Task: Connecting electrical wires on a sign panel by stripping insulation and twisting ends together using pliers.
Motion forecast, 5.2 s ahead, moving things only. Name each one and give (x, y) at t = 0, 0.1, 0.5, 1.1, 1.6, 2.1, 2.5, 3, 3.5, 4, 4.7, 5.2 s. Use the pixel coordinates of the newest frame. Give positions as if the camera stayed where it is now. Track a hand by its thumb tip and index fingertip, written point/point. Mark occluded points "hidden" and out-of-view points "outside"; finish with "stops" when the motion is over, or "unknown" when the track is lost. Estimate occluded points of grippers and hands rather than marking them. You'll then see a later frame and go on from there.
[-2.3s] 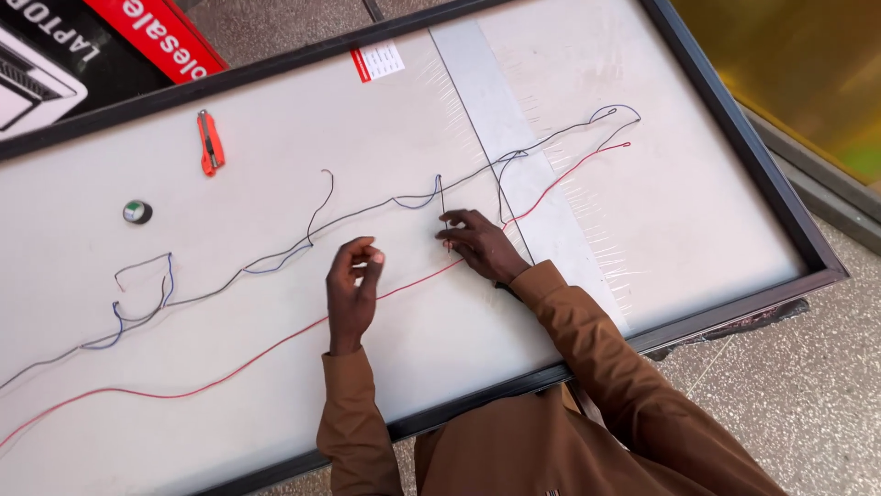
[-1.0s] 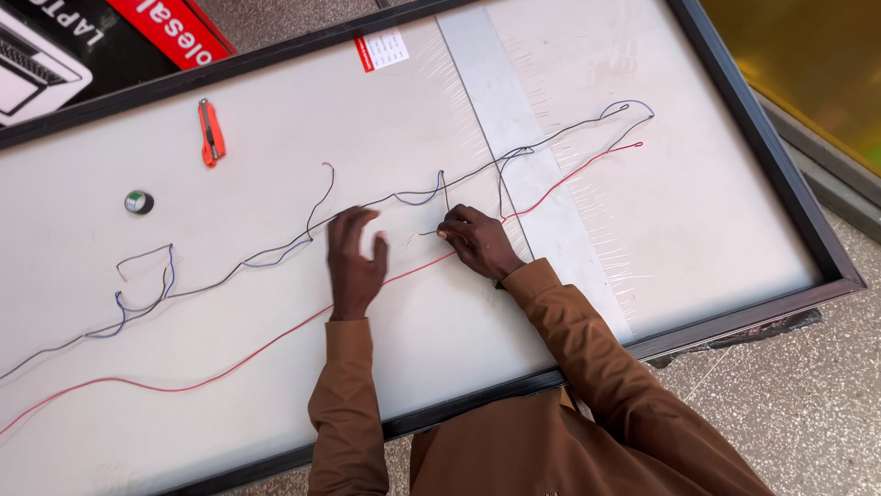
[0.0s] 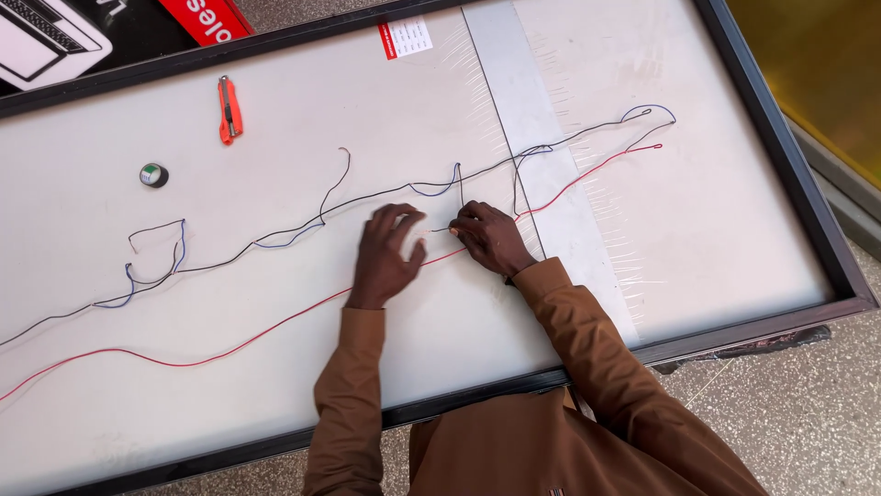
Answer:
black and orange pliers: hidden hidden hidden hidden (520, 286) (520, 286) (521, 272) (486, 264) (494, 267) (494, 274) (464, 271) (405, 250)
long red wire: (335, 295) (335, 295) (335, 295) (335, 295) (334, 300) (341, 300) (346, 277) (331, 279) (335, 286) (324, 271) (316, 271) (310, 274)
left hand: (419, 242)/(424, 217) (432, 244)/(436, 228) (423, 233)/(424, 231) (421, 246)/(425, 252) (361, 245)/(362, 244) (479, 262)/(476, 238) (465, 226)/(469, 206) (431, 235)/(435, 234) (457, 243)/(456, 243) (386, 228)/(391, 226) (384, 211)/(379, 222) (372, 213)/(372, 223)
right hand: (455, 231)/(455, 231) (456, 232)/(454, 230) (453, 235)/(454, 234) (436, 246)/(432, 240) (462, 227)/(460, 227) (501, 265)/(529, 218) (525, 289)/(521, 253) (475, 279)/(467, 249) (486, 278)/(481, 250) (485, 283)/(479, 255) (456, 285)/(451, 256) (403, 264)/(396, 248)

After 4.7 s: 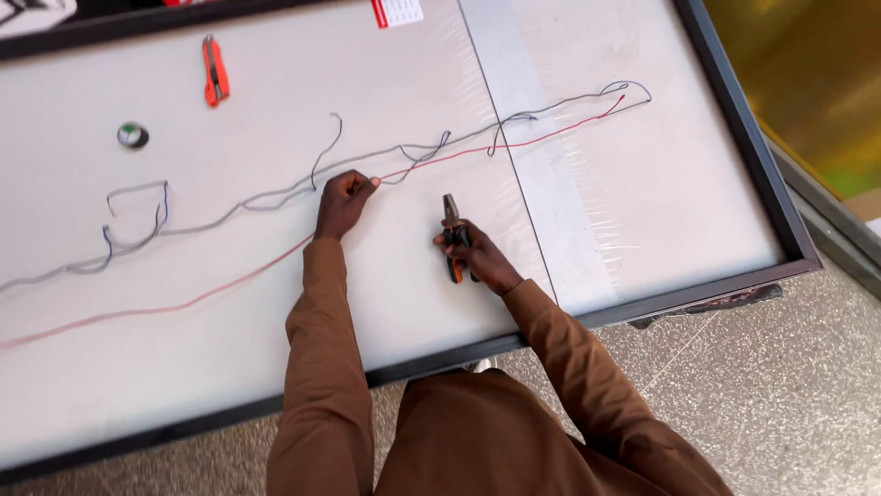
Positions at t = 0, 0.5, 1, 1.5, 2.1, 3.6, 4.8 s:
black and orange pliers: (456, 237) (390, 213) (375, 201) (373, 194) (380, 185) (369, 259) (369, 259)
long red wire: (306, 241) (300, 242) (304, 239) (309, 223) (301, 166) (294, 210) (316, 214)
left hand: (376, 180)/(371, 192) (365, 181)/(364, 192) (363, 184)/(362, 194) (346, 208)/(362, 207) (351, 164)/(361, 164) (371, 175)/(378, 182) (410, 215)/(418, 192)
right hand: (447, 252)/(442, 225) (396, 231)/(388, 216) (383, 222)/(377, 199) (381, 213)/(378, 196) (392, 206)/(388, 189) (387, 215)/(376, 197) (431, 199)/(428, 199)

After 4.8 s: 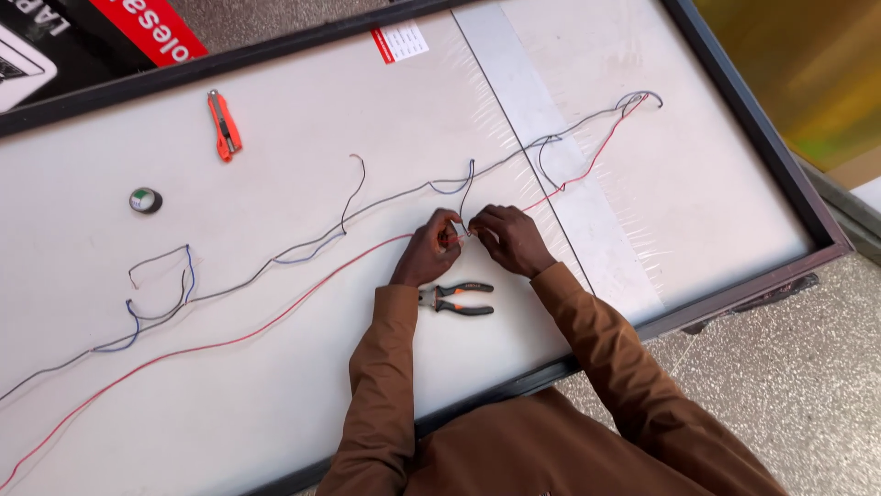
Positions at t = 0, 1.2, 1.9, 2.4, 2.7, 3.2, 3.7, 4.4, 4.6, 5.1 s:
long red wire: (361, 258) (360, 259) (356, 259) (357, 268) (362, 263) (367, 258) (366, 267) stops
left hand: (455, 247)/(461, 223) (469, 233)/(470, 233) (454, 237)/(458, 237) (456, 230)/(459, 229) (459, 231)/(462, 232) (462, 235)/(470, 239) (466, 234)/(468, 238) (468, 248)/(475, 246) (477, 244)/(476, 243) (472, 238)/(470, 243)
right hand: (478, 229)/(474, 230) (470, 222)/(465, 223) (488, 255)/(478, 252) (461, 239)/(460, 238) (472, 234)/(471, 238) (477, 225)/(475, 232) (474, 255)/(473, 238) (485, 241)/(483, 244) (482, 238)/(480, 237) (487, 246)/(478, 232)

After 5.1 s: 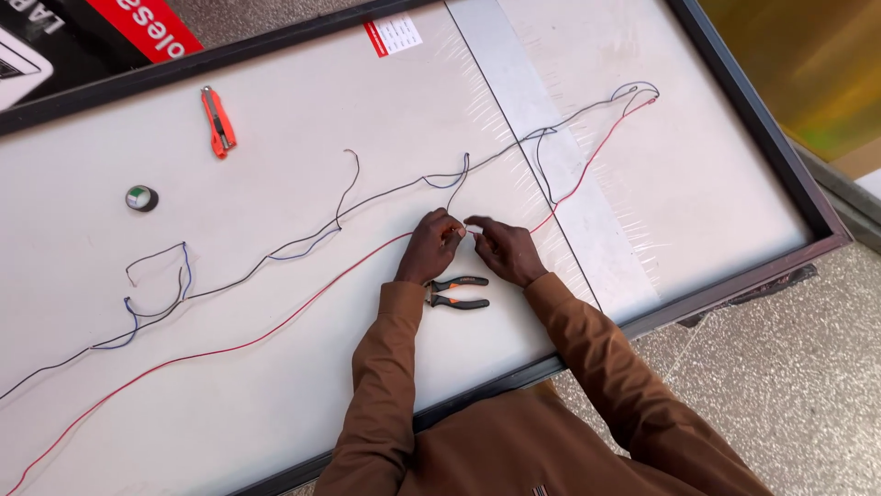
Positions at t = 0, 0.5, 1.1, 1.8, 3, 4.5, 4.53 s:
left hand: (463, 229)/(462, 235) (457, 231)/(463, 234) (453, 226)/(458, 231) (446, 221)/(452, 225) stops
right hand: (479, 237)/(470, 224) (479, 238)/(467, 243) (465, 231)/(465, 227) (463, 226)/(458, 219) (460, 216)/(461, 228) (459, 221)/(460, 220) (458, 220)/(459, 221)

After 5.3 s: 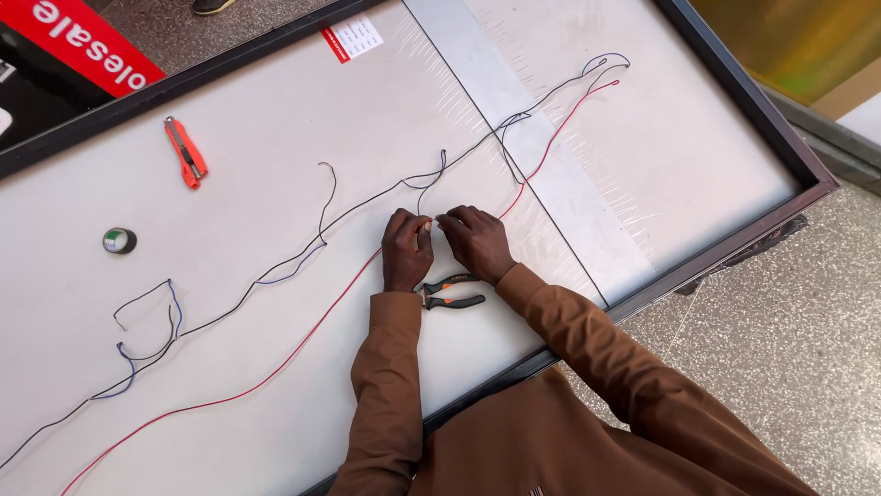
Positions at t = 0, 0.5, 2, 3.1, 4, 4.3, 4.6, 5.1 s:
black and orange pliers: (446, 292) (446, 292) (446, 292) (431, 297) (430, 288) (426, 289) (424, 287) (418, 292)
long red wire: (350, 285) (351, 270) (349, 280) (311, 264) (351, 255) (351, 255) (351, 255) (331, 272)
black wire with blue branches: (321, 233) (323, 231) (320, 229) (323, 232) (323, 232) (321, 213) (327, 217) (312, 239)
left hand: (426, 222)/(432, 222) (423, 221)/(431, 220) (437, 225)/(441, 226) (255, 316)/(263, 341) (314, 256)/(313, 251) (319, 246)/(317, 235) (341, 254)/(335, 256) (290, 303)/(299, 293)
right hand: (445, 224)/(440, 222) (440, 230)/(440, 226) (446, 225)/(448, 231) (432, 325)/(422, 290) (420, 303)/(425, 272) (416, 303)/(423, 273) (417, 304)/(422, 273) (412, 308)/(413, 277)

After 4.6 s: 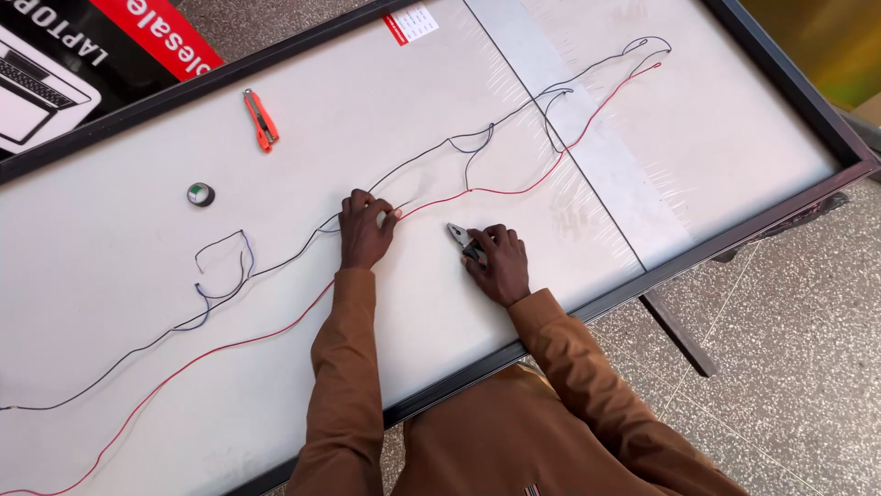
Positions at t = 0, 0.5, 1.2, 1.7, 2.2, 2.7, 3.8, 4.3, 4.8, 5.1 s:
black and orange pliers: (471, 247) (466, 249) (483, 237) (464, 254) (412, 264) (360, 268) (350, 273) (344, 263) (352, 265) (354, 266)
long red wire: (405, 216) (385, 230) (378, 230) (377, 219) (369, 221) (343, 246) (354, 246) (351, 241) (359, 244) (360, 244)
black wire with blue branches: (384, 179) (375, 192) (364, 193) stops
left hand: (396, 212)/(390, 215) (355, 246)/(363, 238) (311, 249)/(328, 247) (361, 230)/(373, 225) (335, 240)/(346, 236) (303, 262)/(317, 256) (291, 262)/(297, 253) (280, 265)/(294, 253) (301, 255)/(314, 255) (301, 258)/(314, 257)
right hand: (464, 261)/(470, 232) (460, 263)/(462, 235) (477, 244)/(469, 228) (456, 258)/(442, 239) (410, 282)/(395, 255) (360, 288)/(346, 266) (345, 291)/(331, 271) (343, 285)/(328, 267) (342, 294)/(330, 277) (341, 295)/(331, 279)

